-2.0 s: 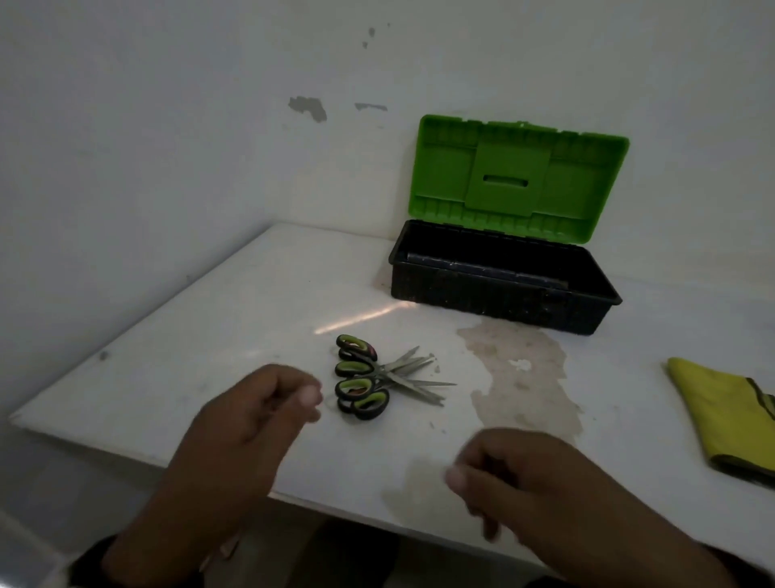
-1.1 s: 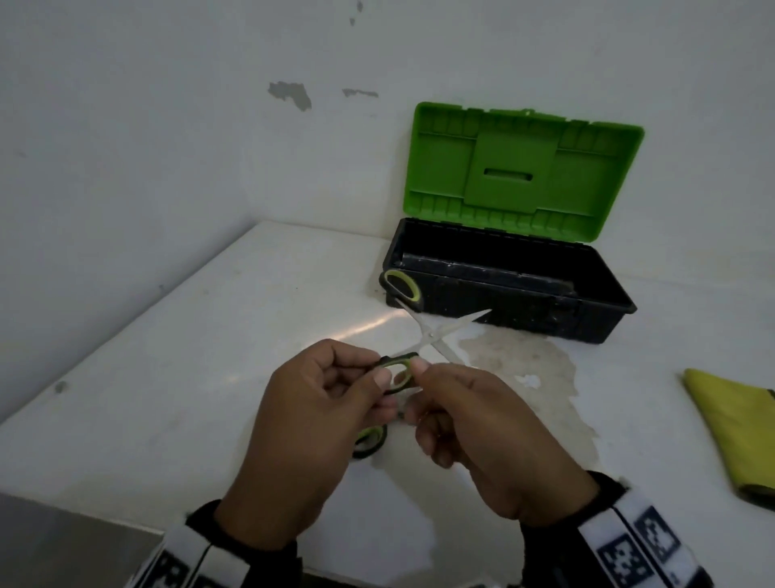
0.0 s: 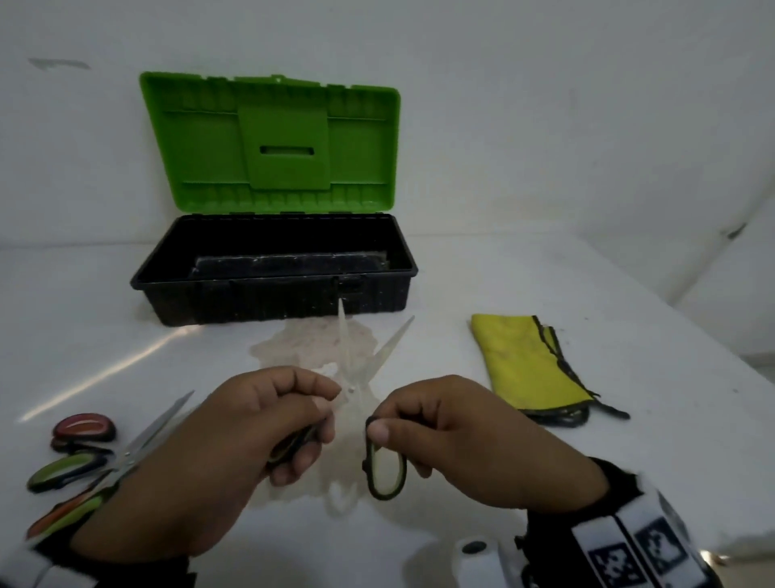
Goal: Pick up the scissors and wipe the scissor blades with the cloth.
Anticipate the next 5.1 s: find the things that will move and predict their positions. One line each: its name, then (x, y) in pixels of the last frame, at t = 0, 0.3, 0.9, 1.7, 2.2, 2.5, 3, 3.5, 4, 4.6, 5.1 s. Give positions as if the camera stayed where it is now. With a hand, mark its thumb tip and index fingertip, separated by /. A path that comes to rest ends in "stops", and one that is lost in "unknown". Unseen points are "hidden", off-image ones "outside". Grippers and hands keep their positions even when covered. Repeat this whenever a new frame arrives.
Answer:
green and black handled scissors: (351, 390) (358, 391) (361, 382) (349, 370) (347, 379) (345, 382) (341, 381) (335, 380) (335, 375) (347, 364) (349, 365)
yellow and grey cloth: (530, 364) (530, 364) (520, 370) (421, 431) (364, 449) (363, 446) (384, 446) (396, 441) (403, 422) (396, 440) (394, 437)
left hand: (325, 405)/(341, 405) (396, 409)/(375, 424) (404, 388)/(389, 404) (342, 377)/(322, 401) (325, 389)/(302, 411) (322, 389)/(299, 412) (320, 388)/(295, 411) (313, 391)/(289, 412) (310, 388)/(288, 409) (326, 370)/(300, 396) (332, 381)/(309, 398)
right hand: (370, 421)/(374, 445) (471, 362)/(485, 400) (556, 389)/(587, 394) (413, 354)/(406, 343) (327, 384)/(335, 375) (321, 373)/(342, 375) (333, 353)/(352, 361) (344, 336)/(362, 345) (359, 316)/(375, 326) (338, 348)/(354, 349) (341, 336)/(357, 343)

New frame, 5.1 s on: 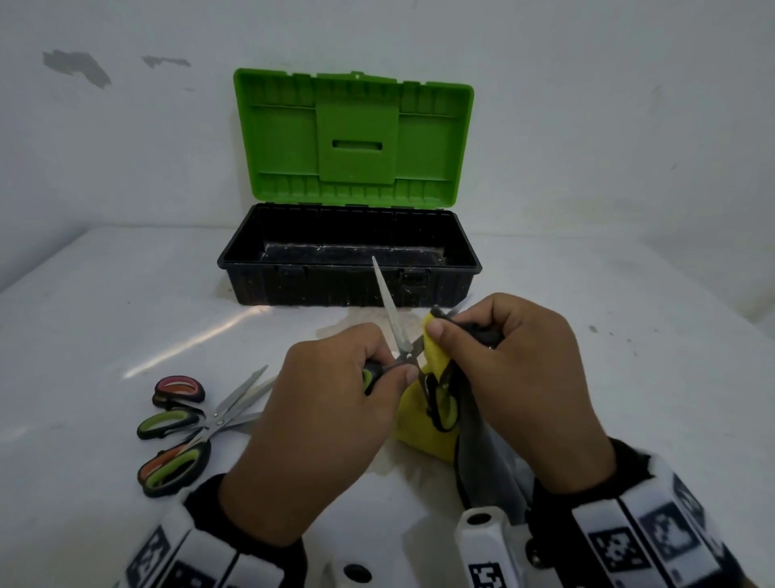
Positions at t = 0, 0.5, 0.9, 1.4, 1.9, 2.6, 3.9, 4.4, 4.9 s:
green and black handled scissors: (407, 356) (404, 356) (403, 356) (397, 353) (395, 354) (399, 355) (401, 364) (385, 337) (379, 330)
yellow and grey cloth: (466, 428) (469, 427) (477, 414) (471, 440) (462, 450) (480, 435) (473, 414) (484, 404) (485, 403)
left hand: (420, 365)/(398, 380) (418, 372)/(393, 385) (417, 365)/(392, 382) (407, 359)/(382, 380) (408, 362)/(383, 380) (416, 367)/(383, 385) (414, 371)/(386, 391) (356, 348)/(368, 343) (345, 317)/(355, 327)
right hand: (430, 324)/(445, 332) (436, 317)/(452, 329) (458, 295)/(472, 308) (443, 324)/(458, 325) (414, 341)/(437, 347) (450, 314)/(471, 325) (462, 291)/(483, 308) (534, 286)/(536, 302) (537, 293)/(540, 308)

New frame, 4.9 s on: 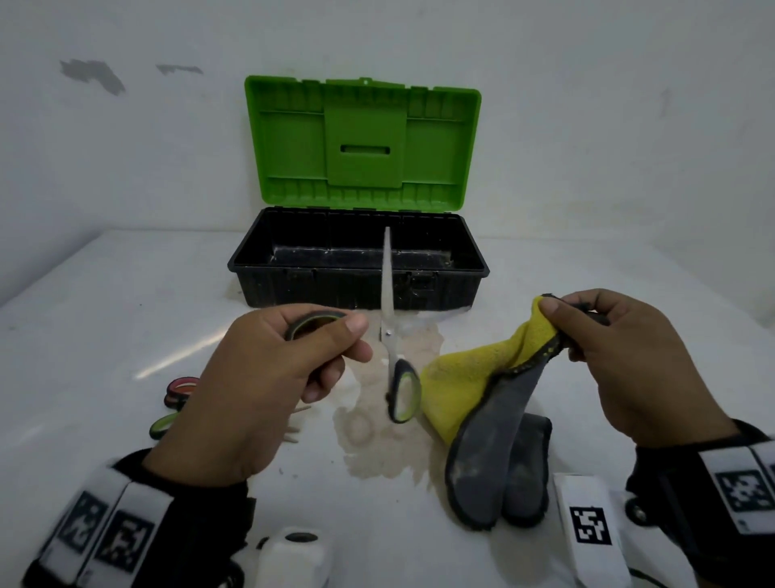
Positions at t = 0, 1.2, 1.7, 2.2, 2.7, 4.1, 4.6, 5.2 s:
green and black handled scissors: (389, 333) (407, 355) (417, 353) (414, 351) (408, 354) (411, 355) (410, 367) (402, 372)
yellow and grey cloth: (494, 406) (462, 448) (468, 445) (464, 442) (455, 446) (462, 442) (468, 435) (469, 421)
left hand: (356, 320)/(365, 330) (374, 297)/(400, 326) (377, 290)/(398, 327) (377, 289)/(393, 328) (375, 289)/(394, 320) (367, 295)/(388, 335) (369, 308)/(393, 341) (363, 311)/(386, 341)
right hand: (546, 297)/(549, 312) (422, 362)/(419, 346) (432, 339)/(442, 339) (426, 348)/(429, 343) (424, 363)/(413, 349) (426, 345)/(428, 336) (443, 319)/(466, 342) (448, 317)/(475, 343)

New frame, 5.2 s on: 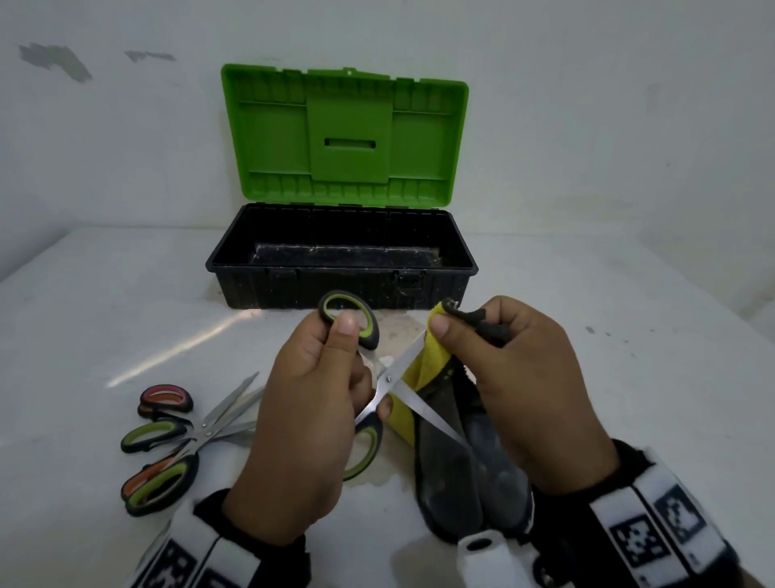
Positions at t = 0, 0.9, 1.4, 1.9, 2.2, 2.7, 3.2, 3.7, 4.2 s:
green and black handled scissors: (387, 379) (380, 377) (397, 366) (396, 366) (395, 364) (401, 367) (403, 372) (394, 372) (397, 381)
yellow and grey cloth: (458, 430) (464, 413) (450, 436) (445, 447) (445, 449) (436, 454) (460, 425) (456, 441) (466, 423)
left hand: (346, 315)/(370, 347) (343, 311)/(363, 350) (397, 316)/(393, 348) (389, 320)/(388, 351) (383, 312)/(389, 343) (390, 313)/(393, 345) (402, 334)/(398, 358) (348, 308)/(354, 361) (354, 318)/(373, 350)
right hand: (435, 321)/(463, 348) (469, 311)/(488, 340) (411, 337)/(436, 361) (398, 353)/(425, 375) (394, 369)/(428, 390) (399, 365)/(411, 377) (459, 300)/(468, 327) (421, 347)/(436, 350) (447, 316)/(466, 341)

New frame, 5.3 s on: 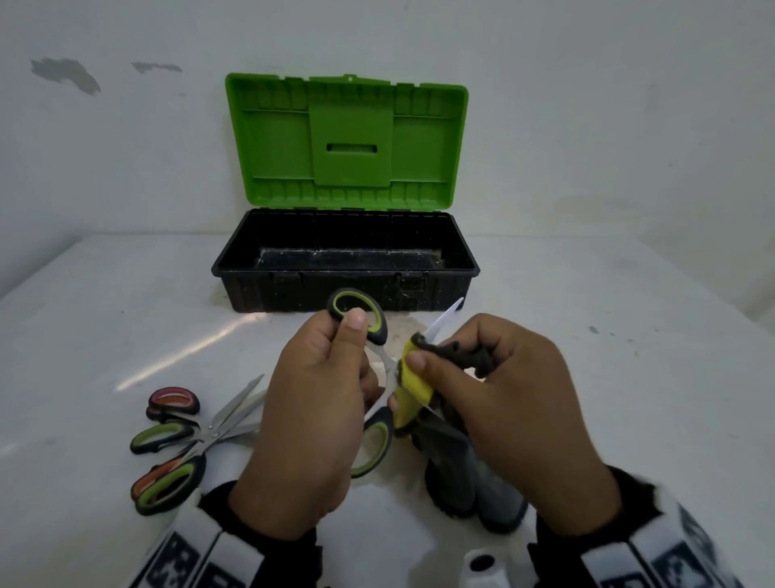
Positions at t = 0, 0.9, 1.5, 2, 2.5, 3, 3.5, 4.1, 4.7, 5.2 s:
green and black handled scissors: (396, 371) (390, 362) (398, 368) (393, 370) (398, 383) (372, 368) (394, 332) (386, 316) (367, 342) (356, 350)
yellow and grey cloth: (454, 446) (444, 448) (452, 450) (459, 446) (466, 430) (466, 428) (463, 451) (463, 451) (463, 451) (452, 443)
left hand: (357, 311)/(370, 352) (360, 296)/(374, 344) (363, 306)/(378, 352) (354, 300)/(365, 347) (372, 313)/(387, 359) (349, 316)/(360, 336) (389, 337)/(392, 325) (371, 358)/(322, 292) (373, 369)/(362, 387) (363, 360)/(345, 386)
right hand: (414, 354)/(445, 372) (402, 364)/(423, 375) (410, 354)/(446, 374) (421, 350)/(450, 366) (450, 318)/(476, 350) (477, 341)/(491, 352) (436, 309)/(410, 367) (432, 352)/(427, 389) (466, 349)/(477, 382) (400, 381)/(422, 377)

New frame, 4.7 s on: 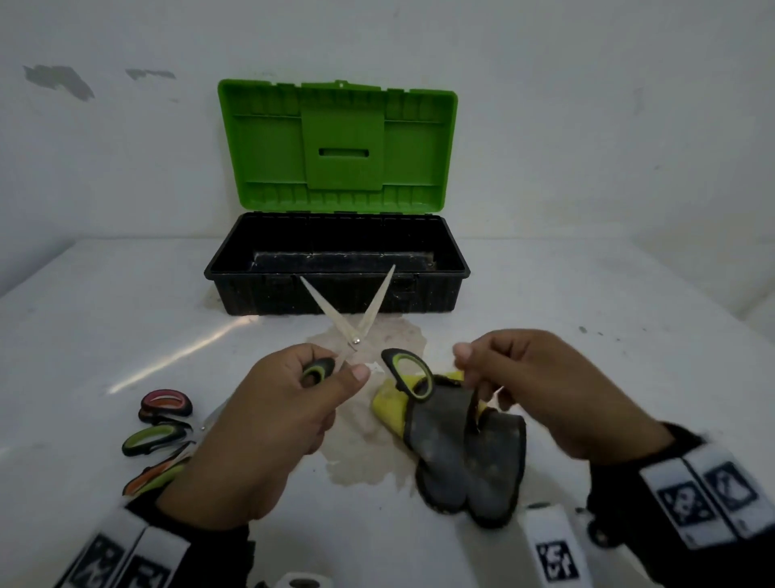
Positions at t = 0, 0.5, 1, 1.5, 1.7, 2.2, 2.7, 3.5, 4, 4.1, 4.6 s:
green and black handled scissors: (356, 342) (345, 350) (342, 339) (382, 348) (393, 351) (388, 357) (382, 359) (371, 362) (363, 371) (361, 378) (366, 364)
yellow and grey cloth: (458, 443) (439, 440) (437, 422) (417, 437) (425, 434) (413, 437) (410, 434) (408, 411) (409, 401) (416, 394) (398, 411)
left hand: (362, 368)/(351, 386) (352, 360)/(335, 385) (355, 355)/(329, 368) (400, 362)/(366, 386) (412, 363)/(371, 385) (407, 370)/(369, 389) (402, 372)/(360, 397) (389, 377)/(345, 399) (379, 379)/(334, 409) (379, 385)/(331, 414) (383, 367)/(347, 391)
right hand: (454, 348)/(465, 381) (391, 381)/(413, 377) (435, 345)/(459, 361) (414, 354)/(413, 356) (417, 355)/(424, 343) (401, 351)/(406, 372) (403, 337)/(415, 361) (412, 323)/(425, 342) (416, 315)/(425, 336) (425, 308)/(435, 331) (401, 332)/(417, 353)

